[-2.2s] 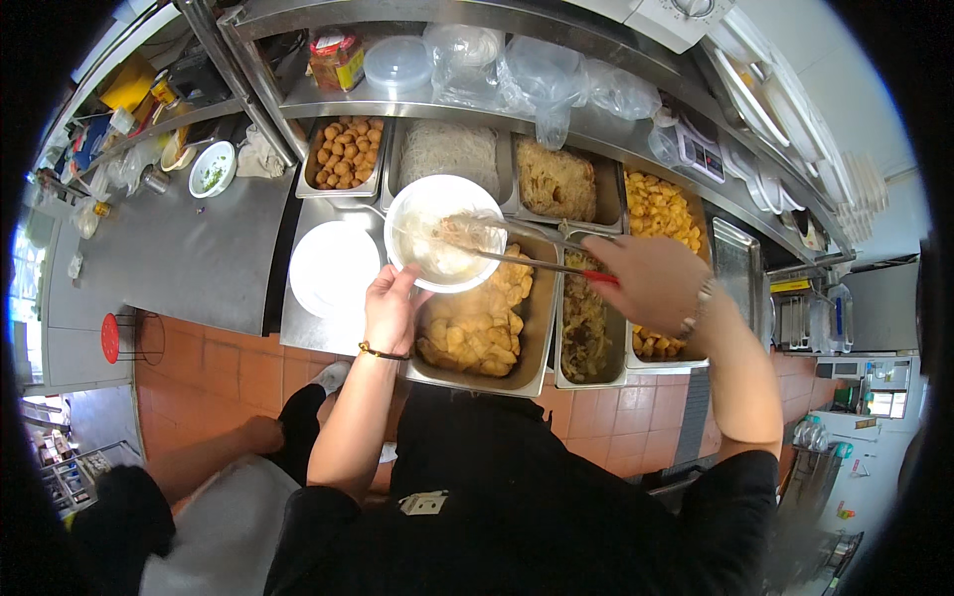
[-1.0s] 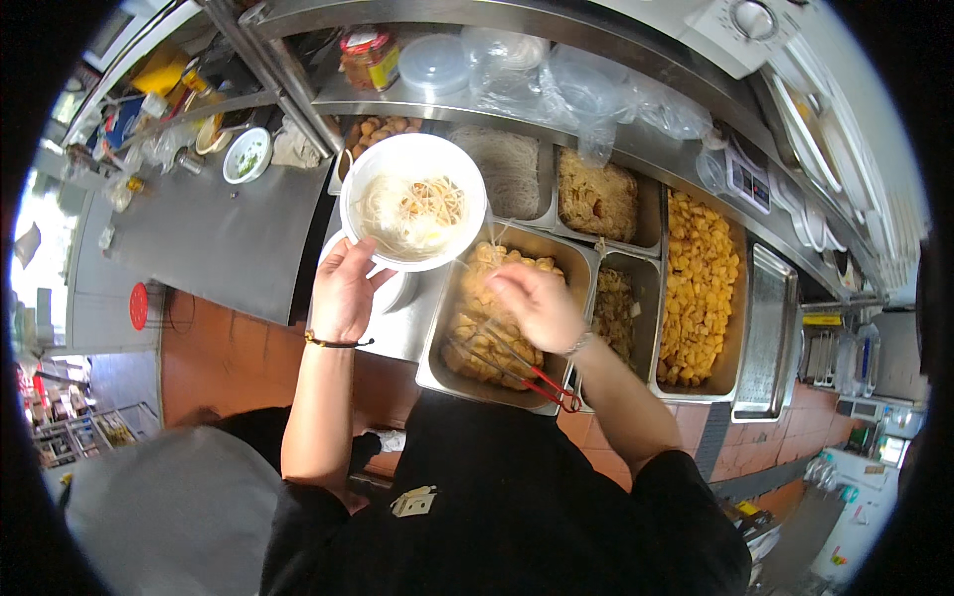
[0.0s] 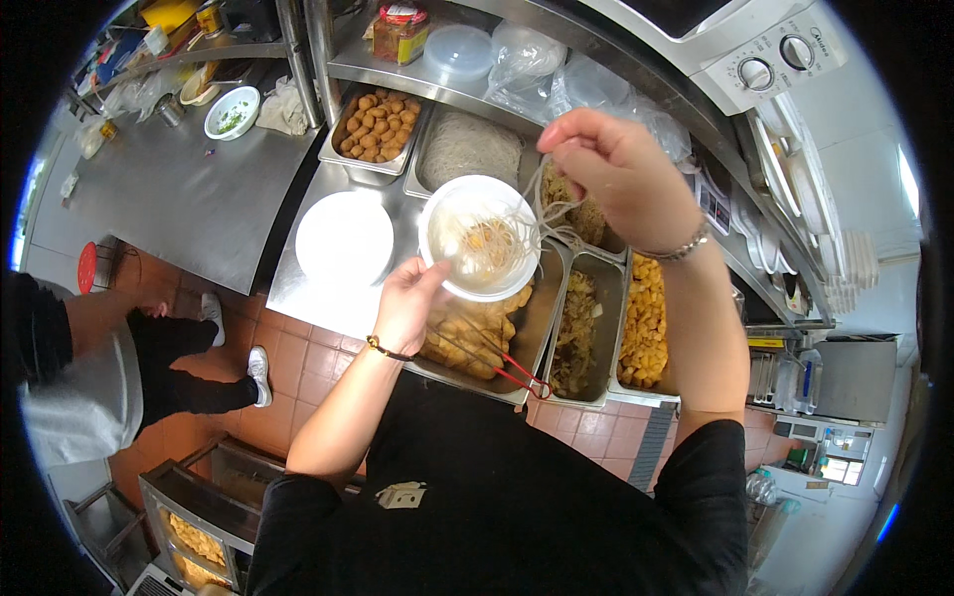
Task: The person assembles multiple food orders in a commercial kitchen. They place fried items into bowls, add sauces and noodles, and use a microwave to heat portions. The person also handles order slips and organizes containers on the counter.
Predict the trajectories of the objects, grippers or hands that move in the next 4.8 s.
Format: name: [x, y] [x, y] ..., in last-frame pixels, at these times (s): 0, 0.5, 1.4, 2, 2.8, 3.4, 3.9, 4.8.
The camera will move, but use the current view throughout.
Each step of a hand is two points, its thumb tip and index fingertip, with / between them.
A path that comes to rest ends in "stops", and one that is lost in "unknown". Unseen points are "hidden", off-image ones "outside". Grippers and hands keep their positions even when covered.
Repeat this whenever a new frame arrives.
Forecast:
white disposable bowl: [480, 238] [478, 232] [509, 263] [494, 259] [506, 283] [369, 248] [395, 246] [528, 264]
red-handled metal tongs: [486, 352] [486, 352] [486, 352] [486, 352] [486, 352] [494, 336] [555, 235] [656, 243]
loose glass noodle strands: [540, 201] [544, 250] [530, 259] hidden hidden hidden hidden hidden
left hand: [443, 261]/[441, 274] [434, 256]/[437, 259] [467, 286]/[474, 279] [453, 284]/[454, 271] [480, 276]/[467, 236] [329, 275]/[330, 254] [358, 273]/[360, 254] [499, 280]/[492, 271]
right hand: [554, 154]/[542, 155] [562, 231]/[555, 216] [509, 240]/[506, 229] [533, 276]/[536, 250] [535, 312]/[539, 288] [534, 373]/[536, 351] [581, 264]/[577, 247] [679, 274]/[680, 267]

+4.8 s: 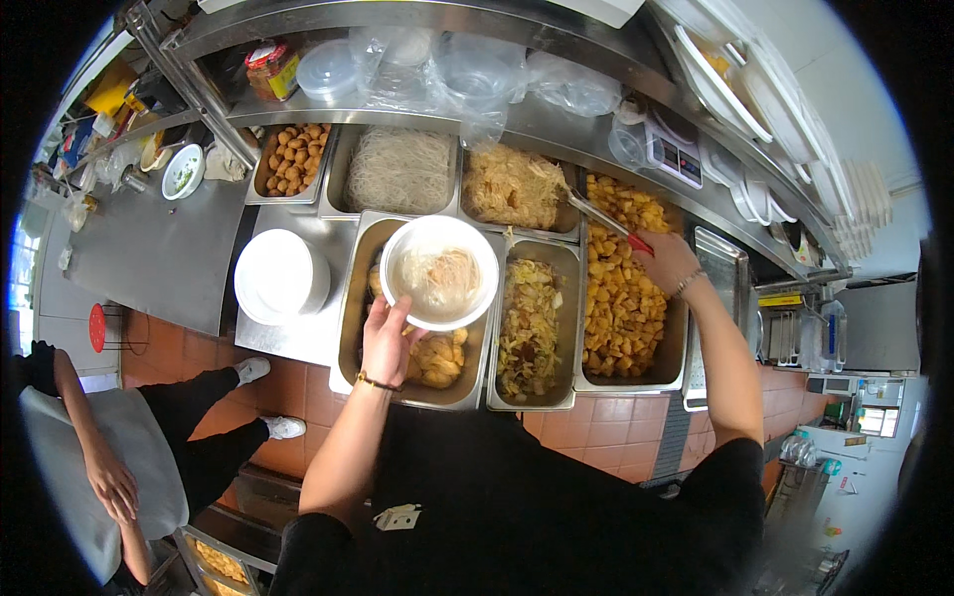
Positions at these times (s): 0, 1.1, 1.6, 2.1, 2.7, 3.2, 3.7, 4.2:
white disposable bowl: [438, 273] [451, 254] [455, 254] [527, 293] [615, 298] [605, 302] [607, 300] [339, 263]
red-handled metal tongs: [602, 218] [596, 353] [629, 378] [661, 349] [687, 349] [647, 334] [643, 351] [641, 371]
left hand: [403, 297]/[404, 287] [407, 272]/[417, 263] [411, 271]/[417, 255] [472, 298]/[481, 285] [550, 304]/[548, 288] [534, 306]/[534, 293] [536, 307]/[537, 293] [303, 296]/[312, 276]
right hand: [636, 249]/[639, 241] [639, 405]/[641, 383] [661, 439]/[661, 417] [677, 405]/[680, 394] [703, 394]/[702, 378] [664, 370]/[669, 357] [671, 399]/[673, 375] [635, 417]/[640, 406]

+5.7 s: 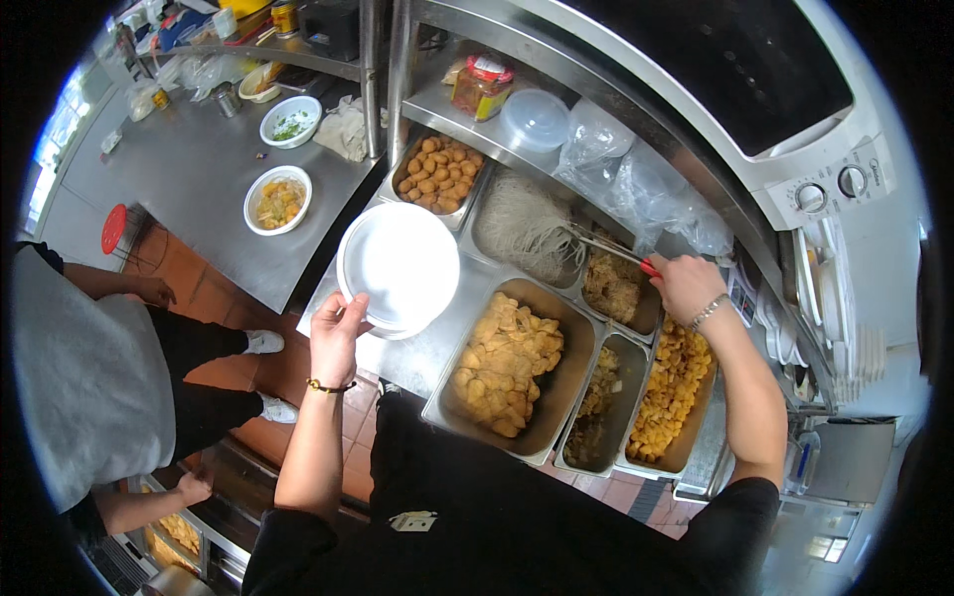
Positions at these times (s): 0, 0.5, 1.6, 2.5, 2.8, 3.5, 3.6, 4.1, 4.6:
white disposable bowl: [398, 267] [436, 242] [508, 226] [509, 204] [505, 188] [485, 209] [498, 217] [490, 206] [473, 245]
red-handled metal tongs: [614, 249] [626, 264] [804, 193] [655, 324] [568, 326] [672, 229] [647, 250] [627, 346] [637, 260]
clump of glass noodles: [546, 235] [550, 233] [662, 120] [514, 205] [515, 189] [492, 213] [505, 222] [501, 213] [478, 251]
left hand: [361, 298]/[362, 310] [410, 268]/[410, 287] [484, 246]/[479, 259] [478, 227]/[472, 238] [467, 216]/[460, 231] [450, 232]/[447, 237] [459, 234]/[458, 242] [447, 225]/[453, 226] [430, 262]/[429, 271]
right hand: [660, 282]/[662, 270] [672, 301]/[676, 283] [852, 338]/[866, 293] [680, 378]/[686, 352] [600, 386]/[605, 362] [694, 315]/[698, 285] [671, 320]/[675, 290] [640, 368]/[649, 345] [666, 336]/[672, 310]

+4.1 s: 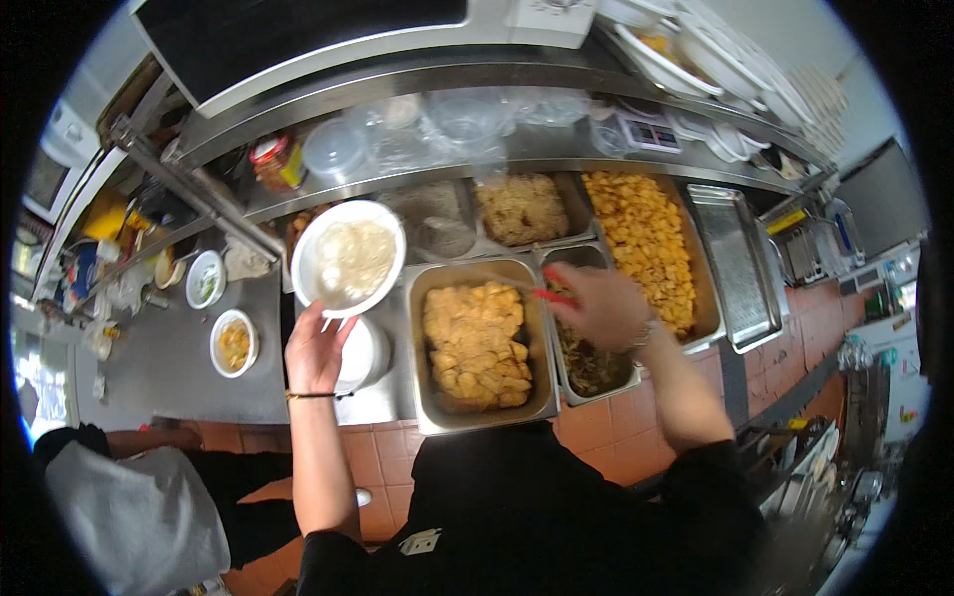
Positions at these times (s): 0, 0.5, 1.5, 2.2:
white disposable bowl: [347, 258] [358, 297] [359, 286] [394, 312]
red-handled metal tongs: [529, 289] [456, 220] [481, 342] [475, 331]
clump of glass noodles: [353, 259] [360, 299] [361, 289] [393, 313]
left hand: [318, 302]/[328, 296] [333, 333]/[337, 340] [329, 330]/[334, 326] [367, 350]/[365, 362]
right hand: [555, 301]/[556, 271] [533, 266]/[528, 235] [529, 381]/[532, 350] [531, 377]/[534, 341]

